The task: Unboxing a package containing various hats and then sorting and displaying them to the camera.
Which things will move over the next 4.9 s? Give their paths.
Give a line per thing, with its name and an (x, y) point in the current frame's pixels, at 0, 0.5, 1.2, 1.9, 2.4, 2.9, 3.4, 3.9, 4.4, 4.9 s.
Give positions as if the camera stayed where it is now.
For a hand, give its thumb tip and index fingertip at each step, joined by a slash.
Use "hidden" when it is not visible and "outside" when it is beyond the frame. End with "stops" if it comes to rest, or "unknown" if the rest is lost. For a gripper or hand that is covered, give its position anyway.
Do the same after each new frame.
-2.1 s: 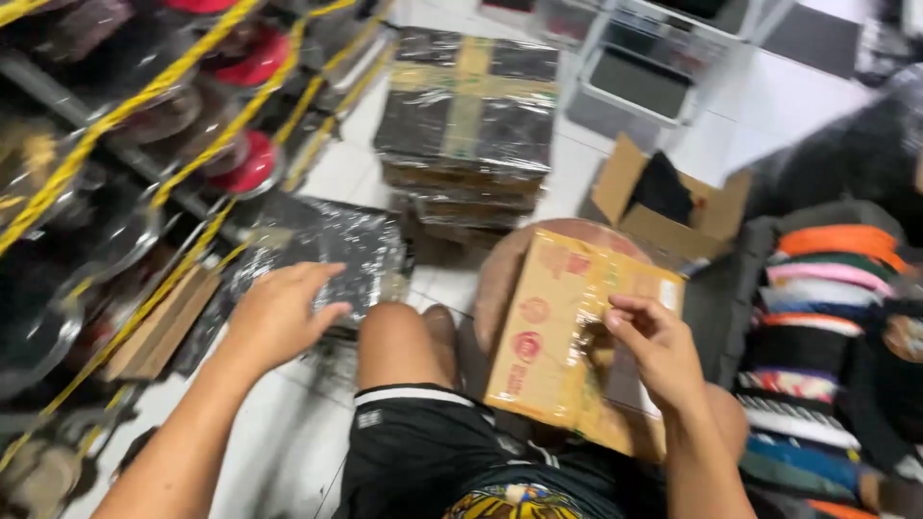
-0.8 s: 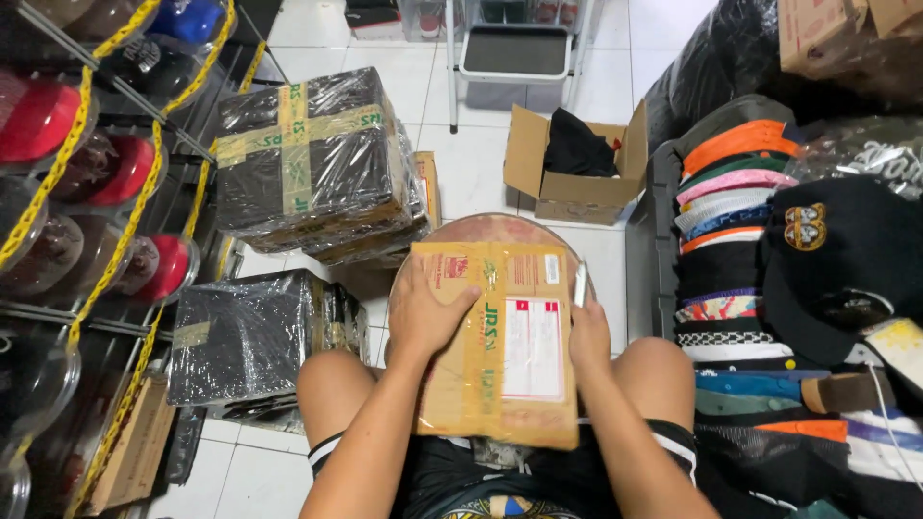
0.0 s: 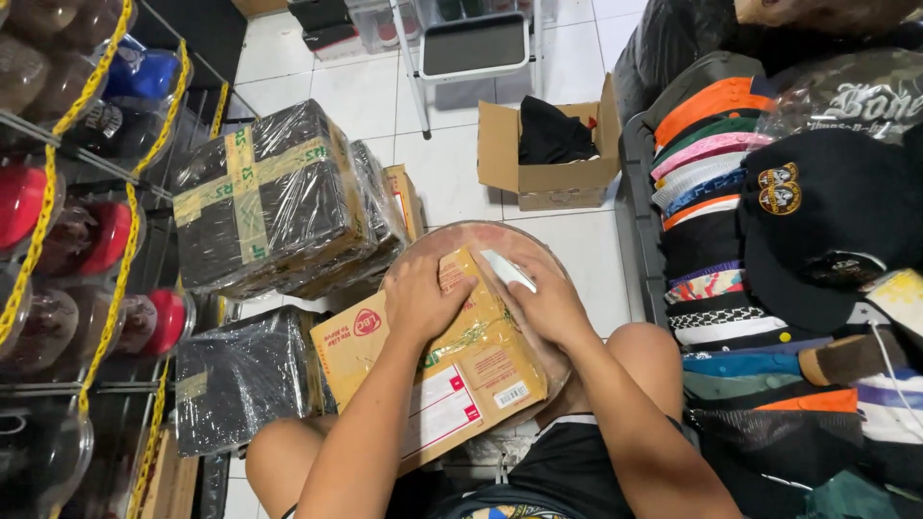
taped cardboard box with shipping label: (430, 358) (428, 355) (426, 360) (428, 376) (426, 382) (421, 379) (408, 364) (453, 349) (471, 352) (468, 348)
white utility knife: (509, 271) (497, 267) (515, 299) (539, 331) (550, 355) (553, 375) (571, 378) (489, 276) (444, 286) (439, 284)
left hand: (475, 280)/(445, 265) (449, 270)/(438, 275) (446, 267)/(439, 277) (492, 300)/(484, 301) (502, 305)/(482, 315) (488, 379)/(495, 331) (458, 340)/(465, 309) (455, 269)/(446, 261) (413, 278)/(417, 283) (407, 277)/(415, 278)
right hand: (508, 286)/(509, 261) (503, 281)/(495, 261) (519, 308)/(504, 289) (547, 347)/(528, 322) (558, 371)/(540, 345) (558, 390)/(542, 360) (581, 391)/(558, 361) (482, 304)/(504, 272) (440, 306)/(446, 276) (440, 304)/(444, 273)

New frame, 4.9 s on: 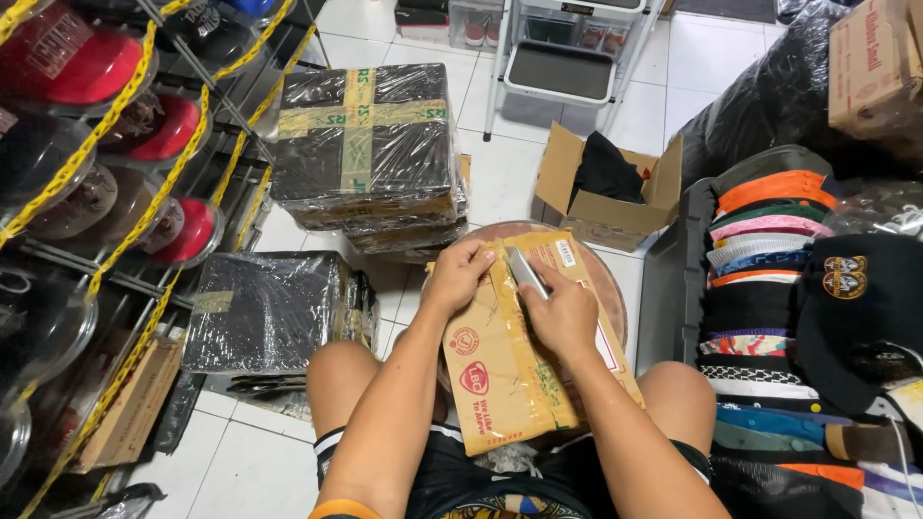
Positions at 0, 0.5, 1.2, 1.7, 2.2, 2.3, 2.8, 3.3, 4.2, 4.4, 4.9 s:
taped cardboard box with shipping label: (531, 340) (533, 347) (544, 350) (520, 362) (503, 349) (501, 346) (501, 339) (503, 343) (498, 348) (487, 360) (499, 348)
white utility knife: (525, 272) (517, 272) (569, 262) (565, 264) (540, 343) (539, 349) (544, 366) (523, 351) (632, 386) (608, 391) (609, 356)
left hand: (493, 257)/(498, 260) (495, 260)/(492, 271) (522, 281)/(495, 267) (489, 353)/(478, 341) (482, 352)/(473, 315) (480, 349)/(473, 313) (478, 342)/(467, 312) (483, 347)/(478, 318) (430, 492)/(446, 402) (455, 485)/(452, 423) (560, 309)/(553, 325)
right hand: (524, 290)/(530, 264) (518, 291)/(526, 268) (562, 279)/(579, 261) (550, 276)/(580, 258) (542, 366)/(536, 331) (543, 375)/(533, 342) (557, 382)/(540, 353) (538, 373)/(524, 346) (625, 401)/(646, 373) (612, 382)/(627, 365) (609, 348)/(625, 333)

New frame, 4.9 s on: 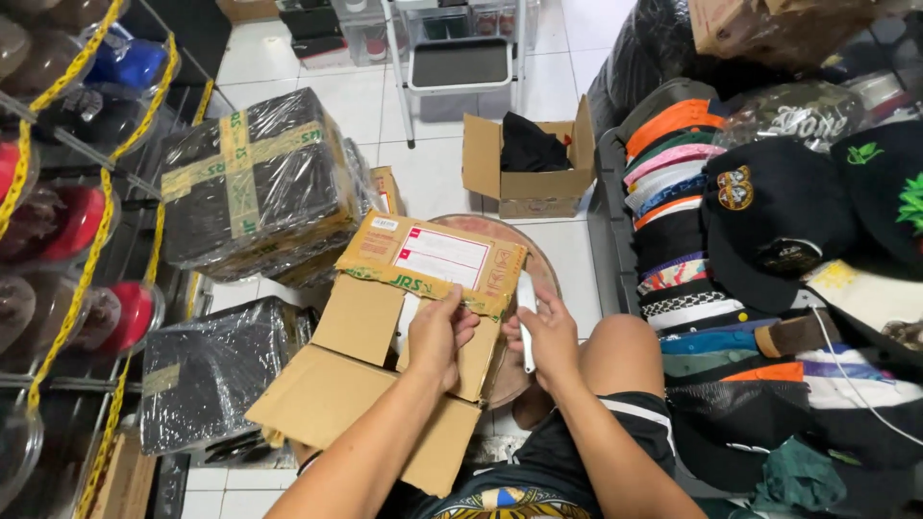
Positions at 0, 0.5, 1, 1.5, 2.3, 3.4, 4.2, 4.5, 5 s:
taped cardboard box with shipping label: (411, 339) (408, 339) (404, 336) (435, 314) (414, 320) (439, 342) (437, 335) (408, 351) (365, 393)
white utility knife: (526, 317) (522, 321) (547, 322) (559, 311) (573, 298) (572, 294) (560, 302) hidden hidden
white Magic cap with black drip brim: hidden hidden hidden (434, 293) (434, 293) (450, 297) (326, 273) (336, 271) (335, 303)
blue husky trucker cap: hidden hidden hidden hidden (407, 289) (436, 286) (263, 201) (257, 194) (282, 213)
black GOOD trucker cap: hidden hidden hidden hidden (392, 297) (423, 284) (233, 210) (225, 203) (244, 228)
cream Daly Grind cap with blue brim: hidden hidden hidden hidden (377, 296) (411, 283) (214, 208) (208, 200) (226, 222)
orange and teal Dolphins cap: hidden hidden hidden hidden (377, 270) (406, 269) (198, 193) (193, 191) (203, 215)
left hand: (457, 286)/(460, 303) (459, 283)/(462, 296) (461, 270)/(462, 286) (435, 302)/(406, 271) (304, 287)/(273, 247) (447, 320)/(416, 281) (262, 264)/(217, 196) (229, 274)/(208, 190) (242, 314)/(214, 212)
right hand: (521, 310)/(537, 291) (523, 339)/(527, 314) (542, 343)/(558, 316) (565, 248)/(564, 260) (560, 255)/(564, 263) (532, 296)/(556, 289) (526, 298)/(548, 290) (503, 329)/(520, 320) (543, 322)/(542, 303)

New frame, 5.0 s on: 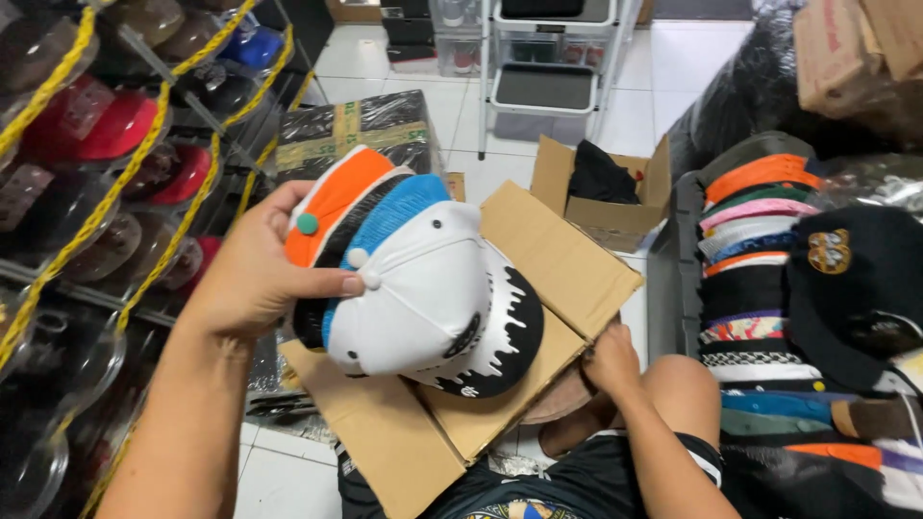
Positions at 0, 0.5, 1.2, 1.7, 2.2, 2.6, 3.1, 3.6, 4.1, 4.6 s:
white Magic cap with black drip brim: (430, 300) (520, 365) (503, 297) (497, 296) (497, 301) (485, 300) (460, 311) (420, 332) (506, 293) (491, 296)
blue husky trucker cap: (397, 209) (525, 255) (501, 211) (514, 215) (520, 212) (505, 210) (409, 245) (432, 270) (454, 295) (353, 315)
black GOOD trucker cap: (361, 216) (503, 244) (487, 205) (471, 219) (467, 222) (450, 216) (410, 221) (403, 231) (396, 242) (282, 265)
cream Daly Grind cap with blue brim: (350, 209) (501, 231) hidden hidden hidden hidden (397, 215) (353, 231) (309, 246) (264, 261)
orange and teal Dolphins cap: (332, 199) (501, 219) (499, 194) (487, 206) (470, 210) (460, 205) (438, 186) (437, 203) (443, 210) (322, 220)
left hand: (347, 294)/(337, 198) (488, 296)/(502, 209) (437, 283)/(466, 274) (450, 294)/(466, 282) (444, 295)/(470, 279) (431, 305)/(459, 283) (379, 303)/(418, 274) (408, 317)/(432, 289) (380, 313)/(415, 283) (275, 354)/(306, 313)
right hand: (593, 357)/(595, 338) (647, 362)/(568, 329) (561, 333)/(541, 307) (550, 326)/(533, 317) (561, 332)/(543, 323) (558, 372)/(546, 377) (552, 395)/(540, 371) (539, 404)/(530, 368) (645, 369)/(627, 342) (615, 357)/(609, 345)

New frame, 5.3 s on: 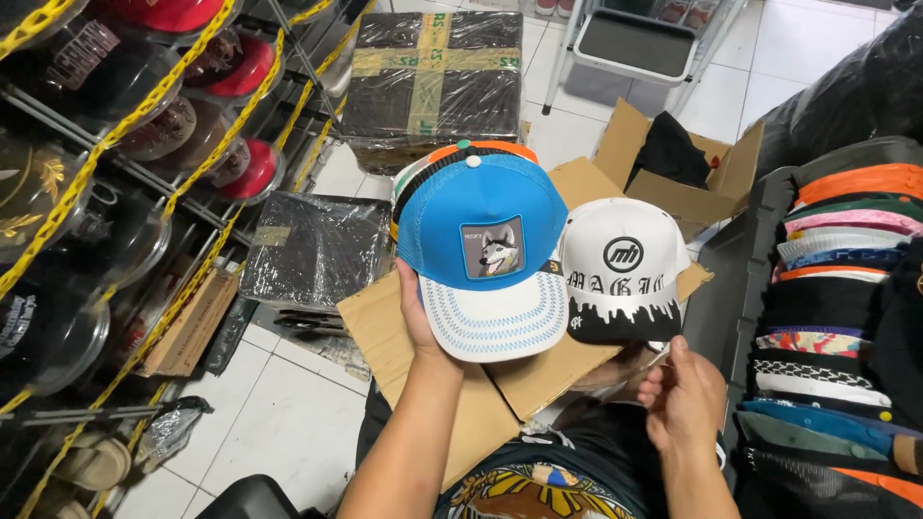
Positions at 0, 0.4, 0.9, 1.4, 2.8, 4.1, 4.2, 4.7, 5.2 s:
blue husky trucker cap: (483, 252) (492, 253) (495, 261) (556, 251) (613, 285) (613, 285) (613, 285) hidden hidden
black GOOD trucker cap: (425, 173) (434, 173) (436, 186) (452, 254) (482, 251) (664, 199) (698, 201) (608, 283) (632, 290)
cream Daly Grind cap with blue brim: hidden hidden hidden (419, 200) (411, 179) (484, 231) (474, 230) (440, 234) (491, 253)
orange and teal Dolphins cap: (476, 147) (486, 148) (496, 157) (461, 172) (499, 155) (481, 154) (473, 150) (448, 143) (504, 159)
left hand: (400, 263)/(438, 236) (408, 263)/(448, 239) (420, 272)/(435, 246) (424, 271)/(450, 248) (418, 256)/(449, 235) (409, 256)/(438, 229) (403, 256)/(434, 228) (385, 258)/(417, 229) (419, 258)/(469, 231)
right hand: (682, 340)/(666, 358) (600, 358)/(604, 349) (547, 369)/(550, 334) (640, 351)/(636, 329) (520, 347)/(492, 309) (686, 290)/(722, 263) (722, 297)/(751, 285) (612, 383)/(588, 344) (514, 348)/(502, 314)

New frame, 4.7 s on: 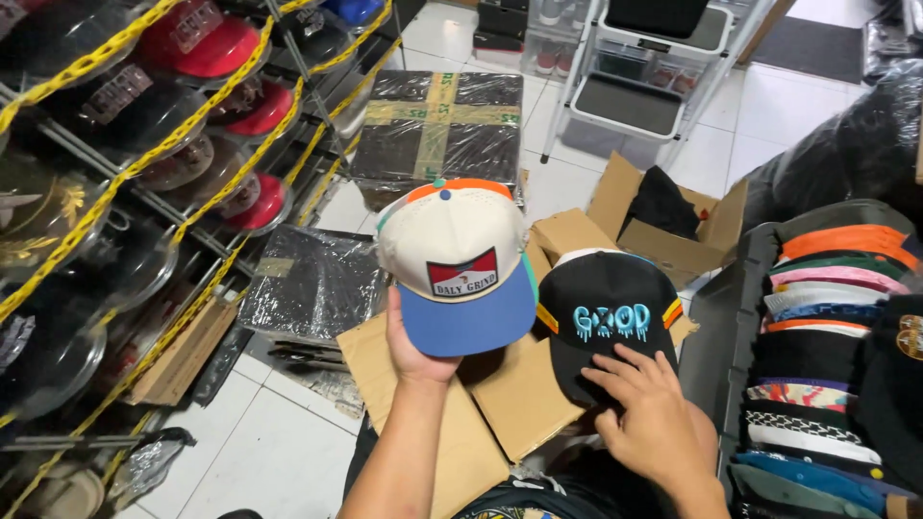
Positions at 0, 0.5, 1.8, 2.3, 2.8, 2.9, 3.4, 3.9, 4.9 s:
black GOOD trucker cap: (606, 320) (629, 326) (629, 326) (629, 326) hidden hidden hidden hidden hidden
cream Daly Grind cap with blue brim: (456, 268) (506, 285) (645, 310) (610, 327) (637, 338) stops
orange and teal Dolphins cap: (459, 187) (510, 203) (453, 260) (469, 264) (508, 266) (512, 260) (699, 238) (709, 269) (615, 333)
white cap with pink donut brim: hidden hidden hidden hidden hidden (481, 320) (467, 246) (457, 221) (495, 241)
left hand: (395, 291)/(427, 264) (427, 292)/(475, 268) (382, 291)/(409, 264) (400, 289)/(435, 260) (425, 284)/(466, 254) (429, 281)/(477, 248) (383, 265)/(425, 230) (384, 254)/(419, 205) (408, 253)/(456, 225)
right hand: (611, 418)/(588, 379) (518, 380)/(508, 346) (676, 415)/(671, 383) (598, 396)/(604, 368) (548, 351)/(544, 329) (559, 339)/(554, 316) (693, 308)/(718, 275) (702, 342)/(722, 306) (596, 419)/(602, 384)

